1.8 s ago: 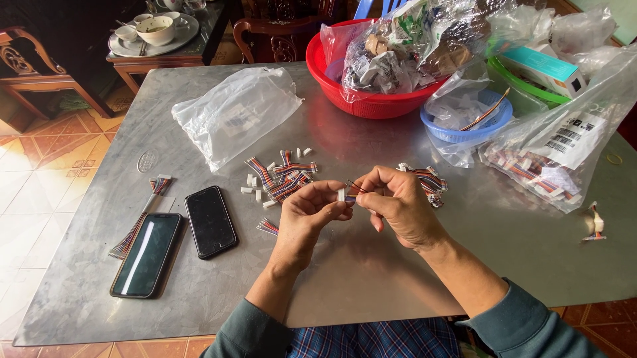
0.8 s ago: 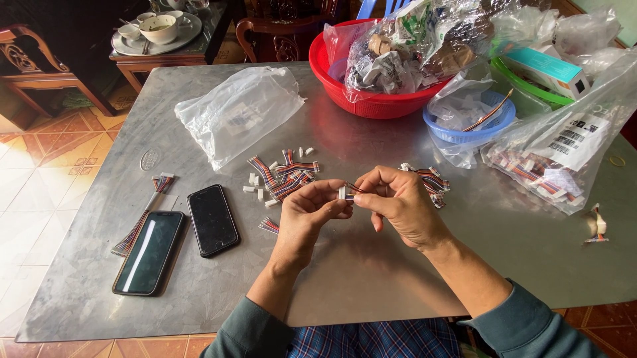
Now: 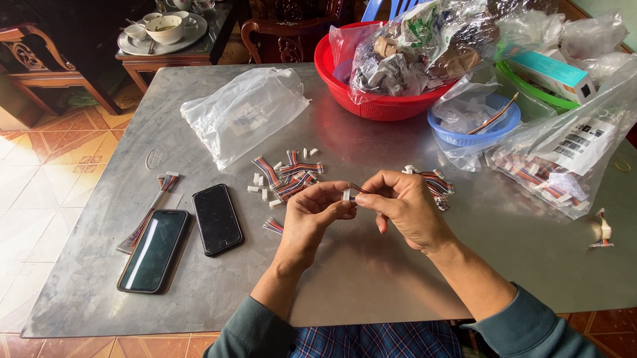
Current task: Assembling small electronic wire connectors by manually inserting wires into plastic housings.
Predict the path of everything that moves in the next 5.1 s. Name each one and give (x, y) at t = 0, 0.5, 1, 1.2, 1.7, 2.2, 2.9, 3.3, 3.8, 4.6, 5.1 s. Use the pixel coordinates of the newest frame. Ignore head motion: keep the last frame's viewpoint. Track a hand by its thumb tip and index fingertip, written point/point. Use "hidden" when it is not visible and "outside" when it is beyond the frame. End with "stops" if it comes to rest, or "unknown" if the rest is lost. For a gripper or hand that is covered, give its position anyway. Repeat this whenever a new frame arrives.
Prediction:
left hand: (349, 203)/(347, 184) (344, 196)/(342, 187) (346, 193)/(344, 189) (344, 190)/(343, 189) (341, 191)/(344, 190) (341, 193)/(345, 189) (346, 204)/(347, 186) (346, 203)/(348, 186) (344, 202)/(346, 186) (346, 197)/(347, 192) (342, 195)/(345, 193)

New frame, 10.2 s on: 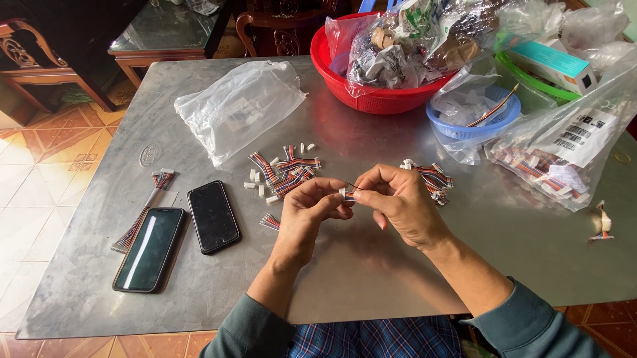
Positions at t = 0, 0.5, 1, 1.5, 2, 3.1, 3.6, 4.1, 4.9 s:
multicolored ribbon cable with white connector: (350, 195) (351, 195) (352, 194) (349, 197) (351, 194) (352, 194) (350, 194) (348, 195) (387, 182)
left hand: (341, 196)/(345, 184) (342, 196)/(347, 185) (343, 196)/(347, 185) (341, 189)/(346, 187) (342, 195)/(346, 184) (341, 197)/(345, 184) (341, 197)/(344, 184) (340, 196)/(343, 184) (245, 166)/(260, 157)
right hand: (353, 196)/(358, 196) (355, 193)/(359, 195) (355, 189)/(357, 189) (350, 193)/(354, 193) (357, 189)/(360, 190) (360, 192)/(364, 195) (355, 193)/(358, 195) (353, 197)/(355, 201) (392, 181)/(388, 175)

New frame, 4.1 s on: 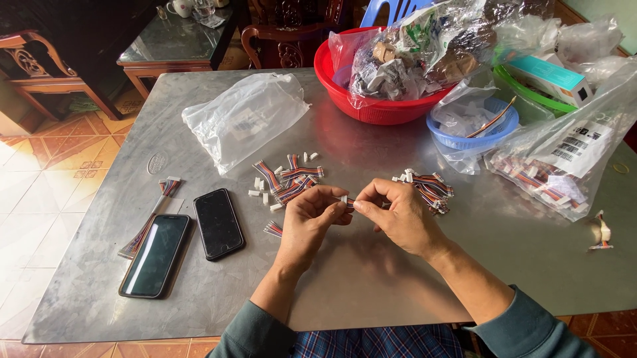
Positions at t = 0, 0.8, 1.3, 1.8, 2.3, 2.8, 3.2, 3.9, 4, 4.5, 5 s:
multicolored ribbon cable with white connector: (351, 203) (390, 191) (401, 189) (401, 189) (401, 189) (401, 189) (401, 189) (401, 189) (401, 189) (401, 189) hidden
multicolored ribbon cable with bare ends: (274, 230) (274, 230) (280, 248) (325, 208) (349, 191) (367, 189) (369, 192) (363, 223) (362, 224) (364, 208) (367, 208)
left hand: (343, 204)/(346, 192) (252, 175)/(266, 165) (239, 175)/(254, 167) (276, 175)/(287, 174) (350, 213)/(340, 185) (354, 214)/(343, 176) (360, 219)/(352, 180) (356, 207)/(353, 208) (355, 208)/(351, 208) (365, 213)/(362, 219) (369, 217)/(366, 221)
right hand: (356, 205)/(358, 210) (394, 190)/(390, 184) (301, 253)/(301, 241) (339, 224)/(341, 220) (344, 205)/(349, 209) (341, 206)/(348, 215) (350, 200)/(355, 204) (338, 224)/(345, 229) (343, 220)/(350, 228) (348, 198)/(355, 209) (355, 193)/(362, 199)

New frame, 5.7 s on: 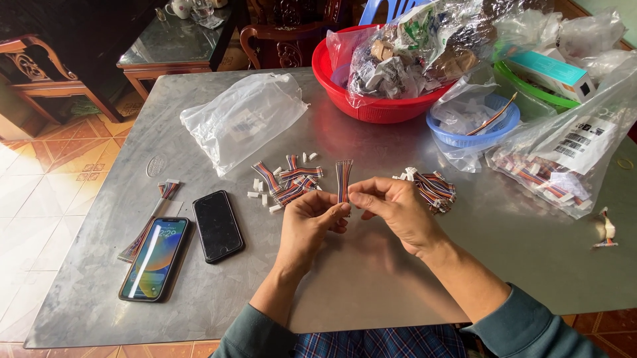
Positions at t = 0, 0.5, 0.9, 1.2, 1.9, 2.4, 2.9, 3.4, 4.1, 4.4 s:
multicolored ribbon cable with bare ends: (343, 186) (347, 186) (345, 185) (364, 191) (380, 184) (374, 191) (376, 185) (370, 193) stops
small white plastic connector housing: (318, 187) (318, 187) (318, 187) (318, 187) (318, 187) (322, 188) (326, 190) (330, 191) (334, 195) (334, 196)
left hand: (350, 206)/(345, 203) (349, 203)/(348, 203) (345, 199)/(348, 200) (359, 210)/(357, 210) (331, 216)/(320, 194) (327, 213)/(327, 205) (326, 192)/(332, 179) (336, 200)/(336, 179) (340, 202)/(341, 182) (341, 202)/(341, 184)
right hand: (350, 194)/(348, 191) (349, 196)/(352, 198) (352, 194)/(356, 198) (356, 188)/(357, 189) (370, 183)/(371, 181) (358, 189)/(361, 189) (361, 194)/(362, 191) (354, 202)/(355, 198) stops

